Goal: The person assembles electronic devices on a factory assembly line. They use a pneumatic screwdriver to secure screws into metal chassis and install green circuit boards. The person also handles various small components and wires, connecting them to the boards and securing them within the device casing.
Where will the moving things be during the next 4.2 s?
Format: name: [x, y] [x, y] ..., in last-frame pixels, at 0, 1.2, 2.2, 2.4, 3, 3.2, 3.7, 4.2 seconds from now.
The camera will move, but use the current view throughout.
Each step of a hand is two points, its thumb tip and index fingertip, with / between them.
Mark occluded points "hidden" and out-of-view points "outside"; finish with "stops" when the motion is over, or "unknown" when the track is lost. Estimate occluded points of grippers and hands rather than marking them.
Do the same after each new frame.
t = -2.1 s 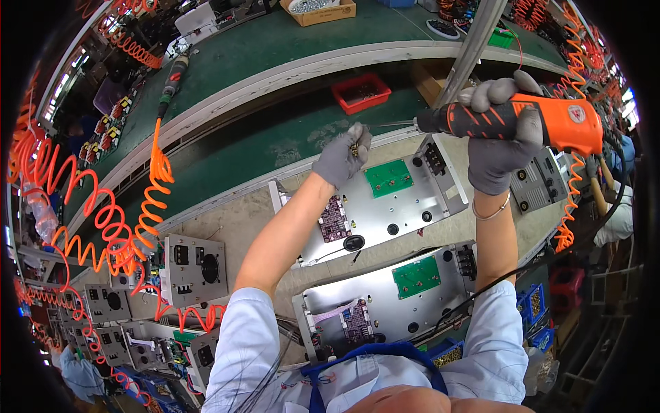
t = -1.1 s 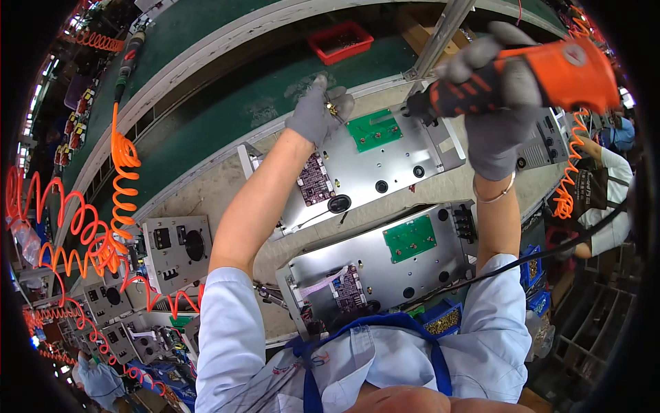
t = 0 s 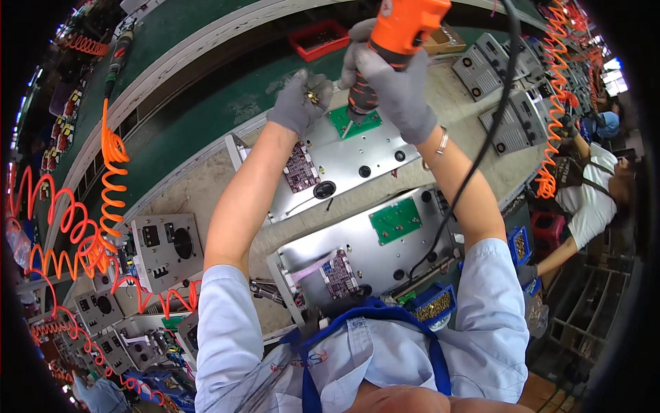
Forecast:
orange and black electric screwdriver: [390, 50] [434, 357] hidden hidden [420, 375] [420, 375] [420, 375] hidden
handful of brass screws: [311, 98] [223, 327] hidden hidden hidden [310, 392] hidden hidden
left hand: [305, 73]/[314, 75] [192, 315]/[218, 298] [238, 407]/[232, 401] [228, 403]/[222, 398] [275, 398]/[274, 392] [304, 410]/[303, 405] [281, 391]/[272, 384] outside
right hand: [360, 57]/[358, 36] [441, 340]/[440, 329] [275, 401]/[265, 396] [260, 402]/[250, 395] [272, 373]/[261, 371] [322, 371]/[315, 372] [440, 273]/[436, 268] [276, 380]/[272, 372]

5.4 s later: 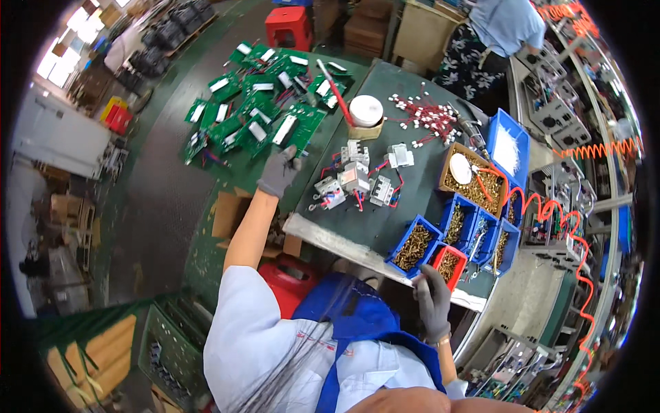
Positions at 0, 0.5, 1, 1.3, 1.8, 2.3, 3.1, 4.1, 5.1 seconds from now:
green circuit board with red and blue wires: [297, 128] [368, 222] [411, 216] [445, 198] [484, 231] [517, 308] outside outside outside
green circuit board with red and blue wires: [255, 135] [255, 135] [255, 135] [255, 135] [261, 135] [284, 161] [527, 403] outside outside
left hand: [292, 149]/[295, 148] [340, 247]/[351, 221] [373, 220]/[389, 201] [348, 169]/[347, 165] [261, 147]/[255, 143] [272, 173]/[271, 165] [519, 396]/[527, 388] outside outside
right hand: [423, 280]/[422, 269] [420, 201]/[384, 193] [392, 226]/[402, 191] [459, 203]/[447, 193] [497, 245]/[488, 238] [512, 322]/[510, 315] outside outside outside

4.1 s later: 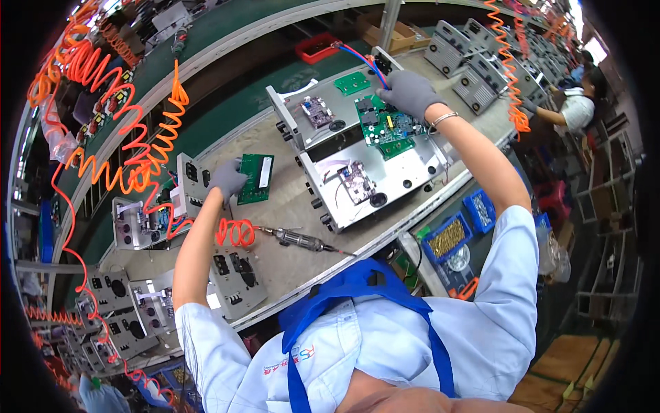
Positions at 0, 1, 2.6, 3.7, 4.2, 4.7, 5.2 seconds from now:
green circuit board with red and blue wires: [387, 119] [358, 95] stops
green circuit board with red and blue wires: [254, 178] [224, 153] [415, 146] [403, 158] [400, 164] [401, 161] [404, 160]
left hand: [241, 178]/[243, 171] [207, 179]/[205, 172] [360, 179]/[349, 146] [342, 197]/[348, 170] [341, 197]/[349, 171] [349, 198]/[348, 169] [275, 305]/[217, 308]
right hand: [381, 91]/[395, 93] [367, 77]/[373, 90] [431, 147]/[428, 143] [423, 158]/[424, 156] [420, 161]/[418, 160] [423, 161]/[419, 149] [310, 258]/[300, 234]

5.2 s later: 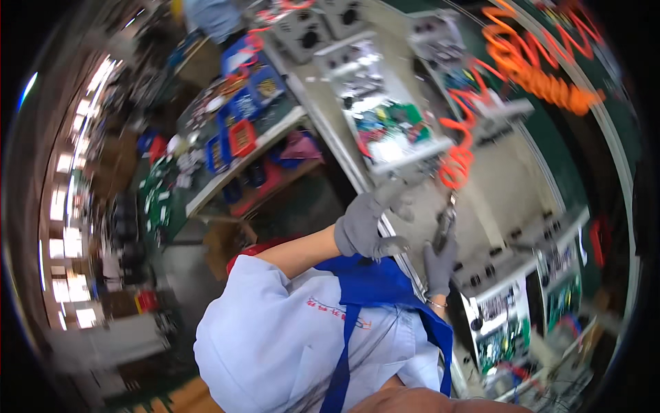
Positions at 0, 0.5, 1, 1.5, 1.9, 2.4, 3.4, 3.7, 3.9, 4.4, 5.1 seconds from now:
silver pneumatic screwdriver with coiled hose: [445, 227] [451, 232] [457, 237] [462, 242] [484, 286] [479, 380] outside outside outside outside outside
handful of brass screws: hidden hidden hidden [215, 157] hidden hidden hidden [511, 322] [521, 350] hidden hidden
left hand: [404, 242]/[401, 176] [235, 157]/[232, 149] [223, 167]/[223, 162] [206, 156]/[208, 154] [218, 144]/[221, 138] [403, 238]/[412, 239] [517, 290]/[520, 294] [536, 314]/[526, 323] [547, 343]/[525, 359] [521, 351]/[524, 342] [478, 348]/[492, 337]
right hand: [429, 248]/[451, 237] [453, 231]/[469, 223] [455, 222]/[471, 220] [468, 225]/[475, 223] [487, 287]/[510, 252] [466, 390]/[499, 369] outside/[541, 403] outside unknown

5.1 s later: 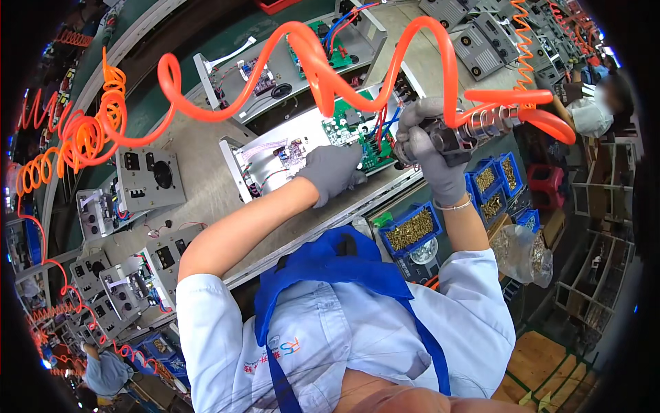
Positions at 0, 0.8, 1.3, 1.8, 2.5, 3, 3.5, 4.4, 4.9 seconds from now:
silver pneumatic screwdriver with coiled hose: [449, 136] [480, 108] [475, 110] [435, 95] [418, 79] [446, 56] [414, 25] [401, 7] [377, 5]
left hand: [362, 178]/[350, 160] [329, 108]/[338, 117] [319, 95]/[333, 114] [329, 113]/[320, 118] [330, 123]/[322, 128] [315, 92]/[321, 87] [292, 74]/[303, 72] [296, 57]/[296, 65] [318, 73]/[309, 65]
right hand: [411, 133]/[415, 107] [480, 99]/[497, 52] [483, 99]/[501, 54] [392, 88]/[395, 61] [387, 79]/[390, 55] [427, 41]/[426, 11] [409, 6]/outside outside [351, 2]/outside

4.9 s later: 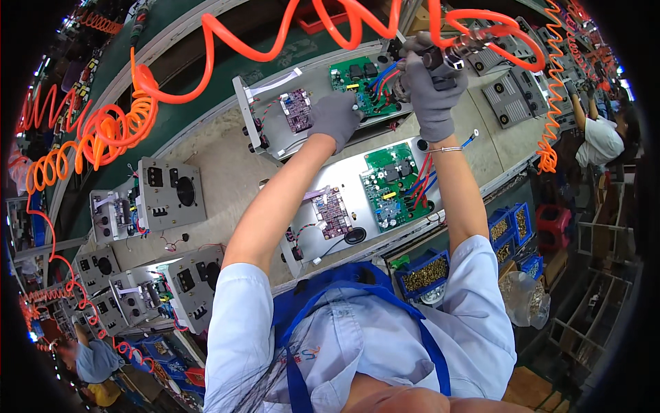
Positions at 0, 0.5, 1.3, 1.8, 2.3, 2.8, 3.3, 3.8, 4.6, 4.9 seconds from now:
silver pneumatic screwdriver with coiled hose: [438, 62] [416, 44] [464, 44] [457, 45] [423, 29] [394, 21] [395, 19] [396, 16] [392, 13] [397, 0]
left hand: [363, 116]/[354, 105] [364, 115]/[356, 107] [334, 75]/[341, 79] [334, 67]/[342, 80] [342, 90]/[336, 96] [366, 105]/[340, 94] [365, 107]/[340, 95] [365, 107]/[340, 93] [328, 147]/[288, 115] [231, 309]/[207, 297]
right hand: [413, 54]/[428, 49] [389, 40]/[393, 25] [454, 21]/[456, 3] [456, 22]/[460, 7] [404, 14]/[406, 8] [370, 16]/[378, 5] [372, 12]/outside [371, 11]/outside [371, 9]/outside outside

